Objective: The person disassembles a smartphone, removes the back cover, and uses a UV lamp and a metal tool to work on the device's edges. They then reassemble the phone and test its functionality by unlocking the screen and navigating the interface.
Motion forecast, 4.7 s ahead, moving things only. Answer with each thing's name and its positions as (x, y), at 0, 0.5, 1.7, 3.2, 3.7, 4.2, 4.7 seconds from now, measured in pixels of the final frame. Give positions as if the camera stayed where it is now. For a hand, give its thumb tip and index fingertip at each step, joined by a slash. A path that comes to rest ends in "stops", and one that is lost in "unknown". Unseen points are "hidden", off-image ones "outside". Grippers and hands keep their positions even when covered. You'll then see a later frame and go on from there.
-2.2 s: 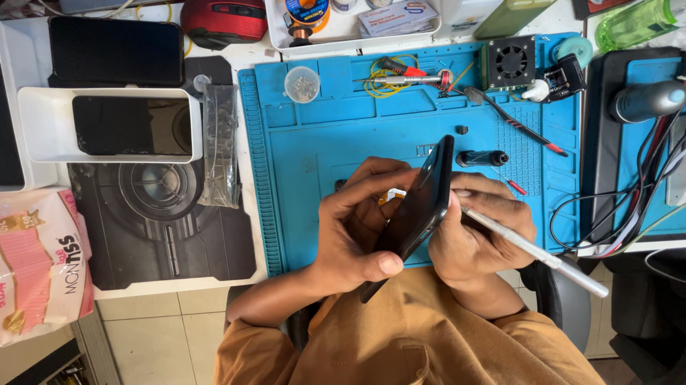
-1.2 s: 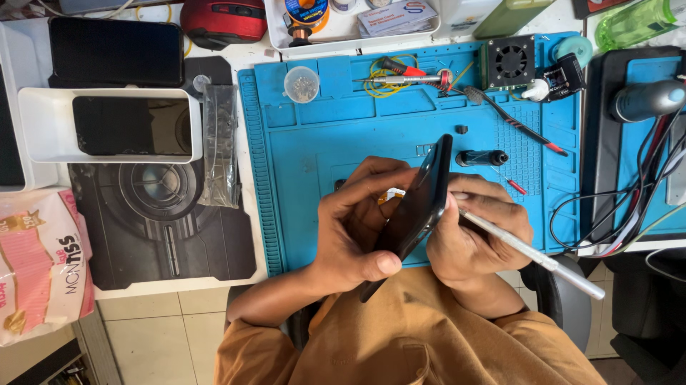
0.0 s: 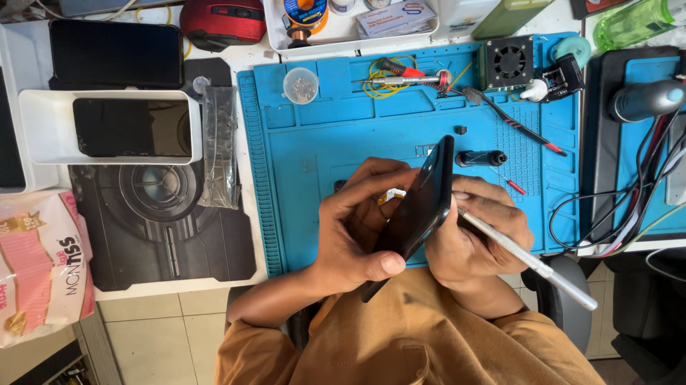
black phone back cover: (417, 212) (418, 214) (415, 211) (417, 288) (428, 230) (424, 215) (431, 261)
silver craft knife: (522, 255) (526, 256) (521, 252) (589, 309) (496, 232) (499, 223) (520, 254)
left hand: (397, 263)/(415, 173) (396, 265)/(415, 176) (393, 263)/(413, 177) (336, 330)/(441, 247) (395, 286)/(421, 179) (406, 276)/(415, 174) (397, 330)/(429, 206)
right hand: (440, 198)/(467, 199) (443, 202)/(470, 203) (443, 194)/(468, 200) (538, 289)/(546, 273) (450, 205)/(472, 193) (447, 188)/(461, 178) (457, 219)/(478, 201)

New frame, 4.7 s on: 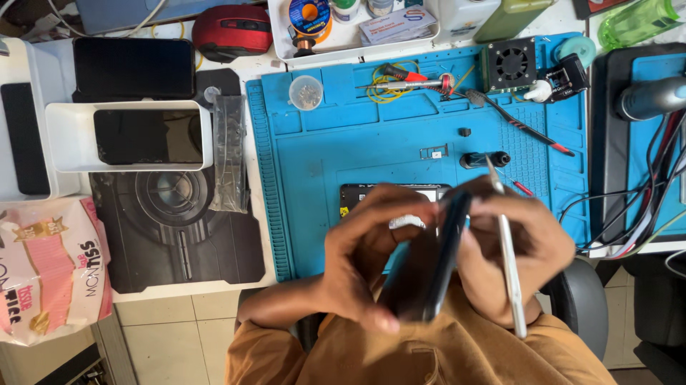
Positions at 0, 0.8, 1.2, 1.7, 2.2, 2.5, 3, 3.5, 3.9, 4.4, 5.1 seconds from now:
black phone back cover: (427, 260) (425, 285) (433, 268) (425, 265) (353, 188) (360, 189) (398, 221) (420, 206) (460, 225) (476, 234) (409, 193)
black smartphone body: (399, 211) (399, 211) (399, 211) (399, 211) (399, 211) (399, 211) (399, 211) (399, 211) (385, 205) (394, 227) (389, 202)
silver craft knife: (507, 248) (502, 265) (494, 257) (513, 259) (550, 225) (534, 232) (499, 205) stops
left hand: (392, 327)/(425, 206) (385, 349)/(422, 216) (409, 338)/(427, 206) (391, 334)/(425, 209) (309, 181)/(377, 141) (326, 191)/(364, 149) (357, 235)/(384, 166) (363, 249)/(340, 169) (360, 243)/(350, 176) (406, 268)/(378, 201) (404, 191)/(366, 142)
right hand: (453, 218)/(473, 200) (448, 244)/(478, 222) (444, 251)/(472, 212) (476, 206)/(481, 206) (541, 198)/(531, 181) (548, 217)/(529, 204) (483, 243)/(431, 222) (463, 229)/(428, 195) (508, 237)/(452, 214) (544, 223)/(467, 213) (448, 248)/(421, 193)

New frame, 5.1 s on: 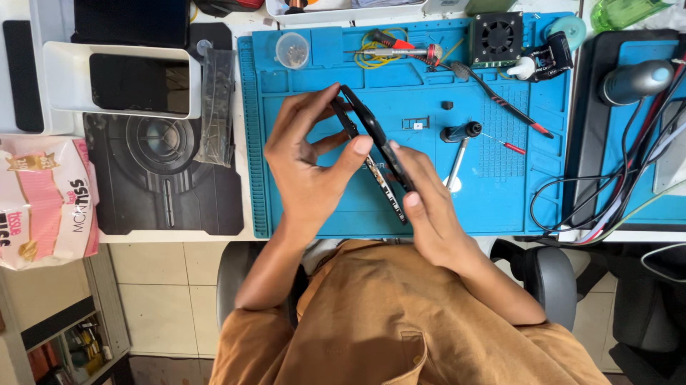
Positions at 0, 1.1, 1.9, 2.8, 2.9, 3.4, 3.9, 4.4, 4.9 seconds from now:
black phone back cover: (377, 139) (393, 166) (392, 173) (391, 158) (394, 154) (412, 162) (401, 154) (402, 158) (407, 156)
black smartphone body: (370, 163) (389, 173) (389, 182) (385, 173) (390, 168) (408, 177) (403, 168) (406, 170) (415, 165)
left hand: (370, 134)/(338, 83) (362, 129)/(373, 108) (328, 158)/(334, 139) (313, 122)/(319, 120) (311, 132)/(321, 123) (378, 177)/(373, 184) (370, 173)/(380, 144) (366, 177)/(386, 148) (388, 178)/(394, 137)
right hand: (410, 196)/(395, 147) (402, 204)/(392, 157) (434, 204)/(433, 189) (444, 208)/(484, 157) (440, 195)/(480, 155) (443, 163)/(441, 142) (429, 155)/(413, 143) (413, 166)/(417, 151) (417, 169)/(427, 156)

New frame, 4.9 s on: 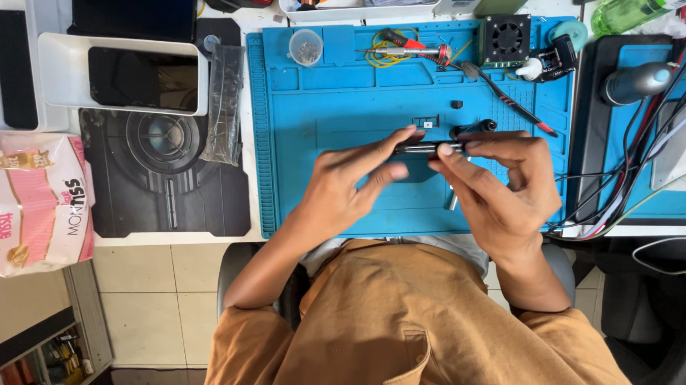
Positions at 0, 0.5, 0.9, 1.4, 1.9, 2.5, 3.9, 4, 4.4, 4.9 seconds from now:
black phone back cover: (420, 148) (446, 148) (428, 161) (427, 173) (416, 165) (401, 154) hidden hidden hidden hidden
black smartphone body: (418, 159) (444, 161) (427, 175) (425, 186) (415, 173) (400, 161) (381, 180) (381, 180) (381, 181) (397, 154)
left hand: (400, 170)/(409, 128) (422, 163)/(418, 134) (402, 167)/(405, 146) (396, 180)/(394, 157) (390, 170)/(389, 159) (381, 159)/(378, 143) (381, 128)/(398, 127) (382, 128)/(400, 127) (382, 128)/(395, 131) (407, 213)/(336, 75)
right hand: (428, 161)/(442, 146) (459, 139)/(475, 120) (473, 165)/(482, 135) (473, 180)/(489, 158) (441, 172)/(451, 158) (430, 164)/(440, 148) (423, 169)/(355, 169) (423, 169)/(355, 169) (416, 170)/(351, 170) (458, 144)/(385, 139)

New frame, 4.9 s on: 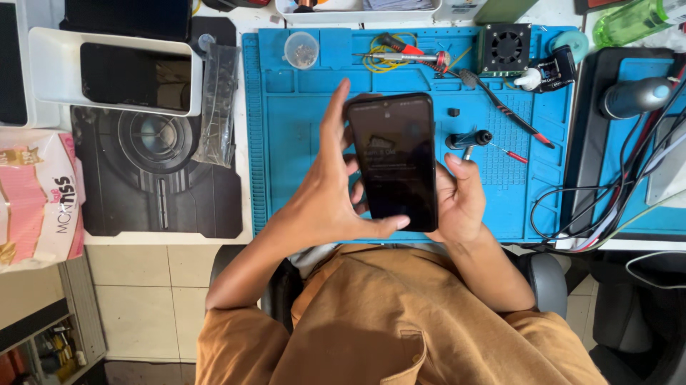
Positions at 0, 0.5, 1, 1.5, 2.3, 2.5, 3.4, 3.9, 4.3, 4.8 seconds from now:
left hand: (403, 222)/(337, 82) (387, 159)/(351, 80) (382, 166)/(353, 79) (379, 167)/(355, 84) (398, 194)/(342, 78) (405, 201)/(343, 81) (405, 203)/(348, 80) (403, 202)/(348, 81) (401, 204)/(347, 81) (403, 204)/(351, 89)
right hand: (455, 155)/(383, 145) (456, 146)/(388, 140) (449, 138)/(387, 136) (447, 138)/(388, 131) (446, 137)/(390, 129) (446, 137)/(391, 128) (444, 137)/(387, 128) (445, 135)/(382, 130) stops

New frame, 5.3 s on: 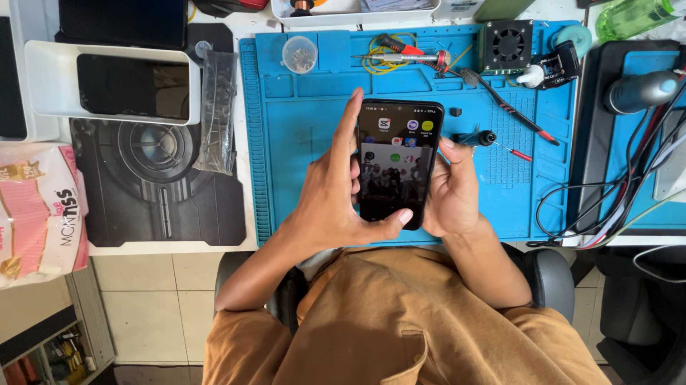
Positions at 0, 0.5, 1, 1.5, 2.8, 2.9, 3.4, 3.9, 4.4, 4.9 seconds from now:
black phone back cover: hidden hidden hidden hidden (390, 171) (389, 171) (395, 173) (404, 171) stops
black smartphone body: (397, 164) (386, 165) (383, 168) (382, 168) (378, 171) (377, 171) (380, 173) (387, 171) stops
left hand: (405, 212)/(351, 91) (422, 209)/(334, 95) (417, 207)/(331, 97) (416, 205)/(331, 97) (397, 222)/(346, 96) (399, 223)/(343, 96) (407, 224)/(344, 96) (410, 225)/(348, 99) stops
right hand: (448, 138)/(383, 137) (432, 158)/(383, 153) (426, 164)/(381, 157) (420, 167)/(380, 157) (392, 187)/(406, 158) (393, 187)/(407, 158) (408, 181)/(416, 157) (414, 167)/(422, 168) (413, 165)/(421, 157) (416, 161)/(420, 157)

